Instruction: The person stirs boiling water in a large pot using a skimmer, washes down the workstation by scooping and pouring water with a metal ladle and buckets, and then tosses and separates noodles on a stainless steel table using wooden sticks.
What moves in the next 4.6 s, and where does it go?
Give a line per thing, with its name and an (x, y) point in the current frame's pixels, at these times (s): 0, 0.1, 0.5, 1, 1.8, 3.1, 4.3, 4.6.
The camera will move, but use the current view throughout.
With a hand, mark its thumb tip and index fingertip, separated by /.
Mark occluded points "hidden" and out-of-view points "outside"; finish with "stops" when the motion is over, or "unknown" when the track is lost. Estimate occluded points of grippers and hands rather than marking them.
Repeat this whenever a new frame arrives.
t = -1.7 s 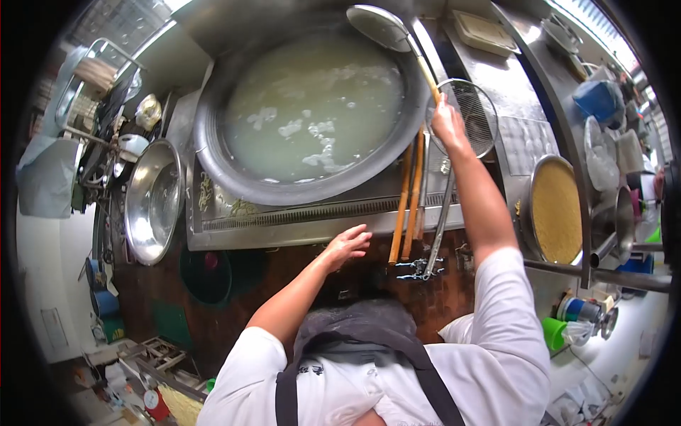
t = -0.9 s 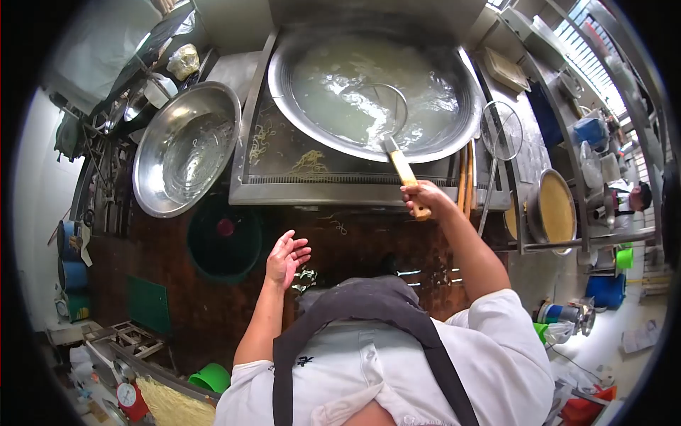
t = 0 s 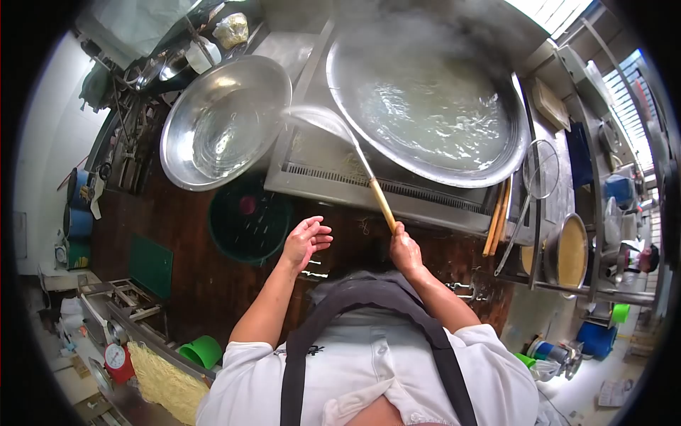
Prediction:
mesh skimmer with wooden handle: (351, 141) (358, 130) (504, 75) (478, 95) (417, 144) (498, 83) (433, 175) (398, 177)
left hand: (316, 222)/(322, 219) (319, 213)/(326, 211) (337, 187)/(343, 190) (346, 200)/(349, 203) (320, 236)/(326, 231) (377, 224)/(376, 221) (325, 270)/(329, 261) (315, 274)/(320, 265)
right hand: (394, 235)/(397, 224) (401, 229)/(406, 216) (503, 145)/(512, 138) (489, 122)/(486, 123) (422, 207)/(428, 205) (499, 158)/(503, 151) (436, 240)/(442, 239) (404, 266)/(411, 261)

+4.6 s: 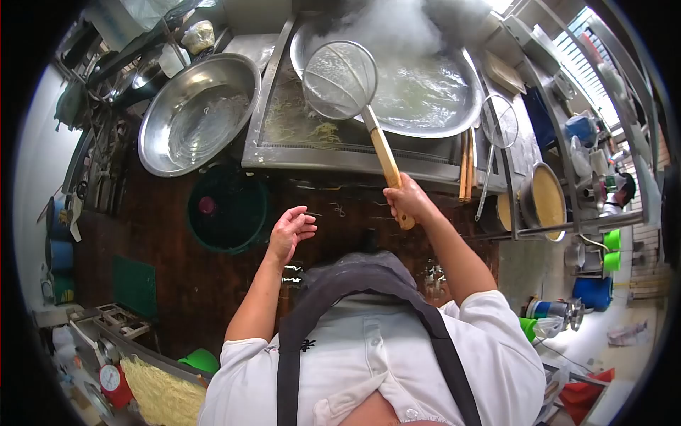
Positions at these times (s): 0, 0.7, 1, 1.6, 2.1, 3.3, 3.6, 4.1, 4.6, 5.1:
mesh skimmer with wooden handle: (365, 110) (338, 97) (452, 53) (434, 66) (391, 83) (326, 107) (336, 66) (346, 75) (366, 101) (330, 103)
left hand: (301, 215)/(305, 209) (323, 193)/(325, 188) (338, 167)/(337, 166) (348, 173)/(345, 175) (343, 183)/(342, 181) (302, 223)/(304, 218) (313, 202)/(314, 199) (326, 191)/(326, 187) (322, 203)/(323, 198) (339, 189)/(340, 185)
right hand: (385, 191)/(390, 186) (391, 182)/(393, 167) (455, 110)/(460, 105) (443, 84)/(442, 87) (408, 111)/(411, 112) (375, 184)/(376, 171) (382, 148)/(384, 134) (402, 156)/(402, 135) (402, 203)/(407, 176) (385, 187)/(384, 168)

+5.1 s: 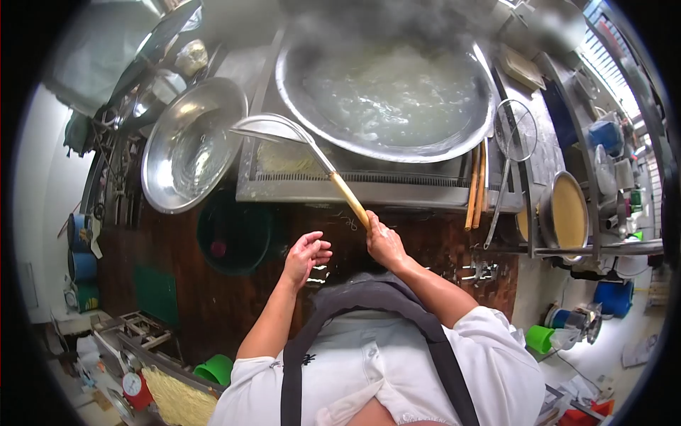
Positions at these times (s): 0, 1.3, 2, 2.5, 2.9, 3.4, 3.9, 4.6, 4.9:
mesh skimmer with wooden handle: (306, 142) (406, 110) (331, 139) (308, 160) (415, 102) (514, 157) stops
left hand: (317, 242)/(321, 235) (320, 236)/(320, 230) (284, 281)/(287, 271) (299, 291)/(303, 282) (360, 285)/(362, 275) (407, 278)/(405, 267) (422, 274)/(419, 265) (429, 266)/(427, 257) (428, 265)/(425, 256)
right hand: (372, 231)/(371, 210) (427, 139)/(431, 141) (356, 235)/(365, 232) (362, 241)/(365, 231) (436, 228)/(439, 209) (501, 213)/(509, 208) (491, 222)/(504, 214) (615, 235)/(609, 223) (606, 211)/(605, 217)

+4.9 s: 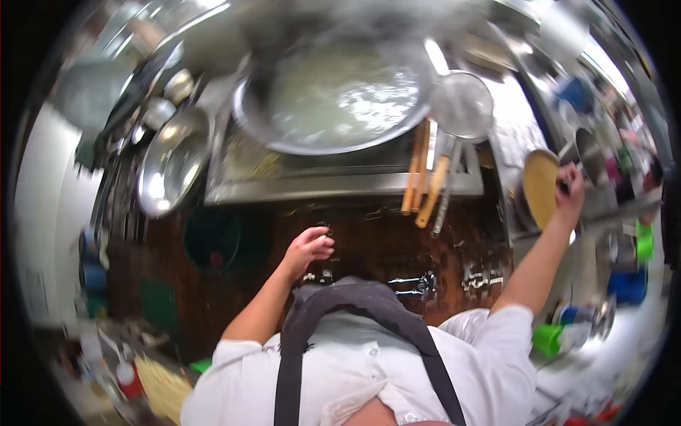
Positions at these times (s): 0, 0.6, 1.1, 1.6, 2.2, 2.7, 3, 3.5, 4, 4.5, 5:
deep metal ladle: (581, 160) (191, 231) (206, 237) (217, 236) (229, 237) (213, 236) (192, 246) (174, 254) (179, 220) (180, 201) (178, 177)
left hand: (323, 238)/(327, 231) (203, 230)/(207, 235) (209, 239)/(212, 246) (220, 232)/(223, 233) (225, 230)/(228, 234) (212, 245)/(212, 247) (197, 258)/(195, 260) (180, 267)/(179, 267) (179, 233)/(180, 235) (180, 213)/(182, 215) (179, 188)/(179, 193)
right hand: (570, 166)/(571, 173) (221, 249)/(225, 239) (204, 217)/(205, 205) (207, 196)/(210, 194) (204, 207)/(205, 201) (213, 180)/(212, 169) (219, 169)/(220, 156) (229, 186)/(223, 175) (203, 193)/(202, 180) (211, 155)/(213, 141) (215, 151)/(216, 136)

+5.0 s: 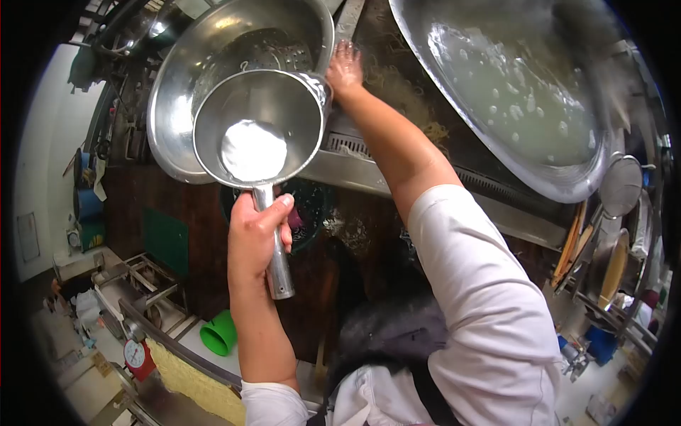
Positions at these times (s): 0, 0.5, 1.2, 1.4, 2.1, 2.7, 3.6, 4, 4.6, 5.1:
deep metal ladle: (259, 134) (275, 164) (187, 171) (156, 153) (122, 167) (235, 205) (146, 239) (114, 214) (178, 222) (250, 209)
left hand: (289, 196)/(280, 199) (299, 232)/(289, 236) (218, 232)/(213, 230) (186, 211)/(180, 214) (154, 198)/(148, 193) (246, 224)/(245, 225) (168, 273)/(167, 269) (137, 254)/(131, 252) (200, 243)/(201, 243) (257, 213)/(256, 214)
right hand: (324, 77)/(332, 51) (360, 186)/(368, 154) (263, 159)/(250, 143) (233, 151)/(229, 139) (314, 142)/(321, 113) (303, 172)/(303, 139) (216, 225)/(198, 211) (175, 196)/(175, 175) (306, 164)/(308, 132) (305, 166)/(308, 134)

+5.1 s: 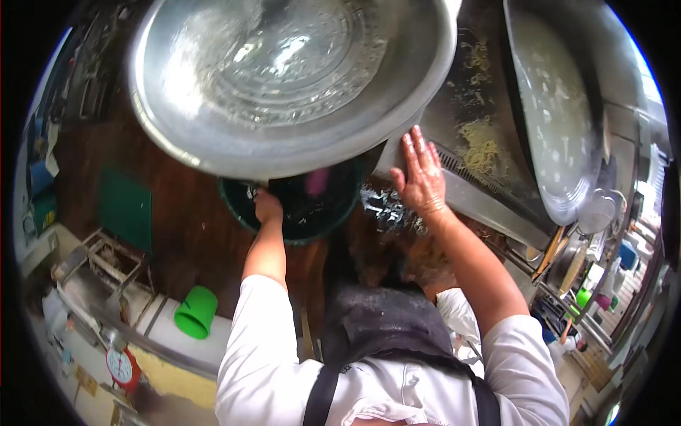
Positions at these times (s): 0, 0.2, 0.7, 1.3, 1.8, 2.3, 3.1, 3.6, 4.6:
deep metal ladle: (255, 187) (246, 198) (207, 245) hidden hidden outside outside outside (259, 195)
left hand: (265, 193)/(261, 193) (286, 190)/(281, 187) (249, 277)/(241, 272) outside outside outside outside outside (265, 222)/(260, 224)
right hand: (395, 169)/(408, 135) (395, 171)/(408, 136) (402, 174)/(417, 139) (411, 175)/(422, 140) (412, 174)/(423, 137) (412, 172)/(422, 136) (411, 172)/(420, 135) (408, 173)/(421, 138) (398, 173)/(411, 141)

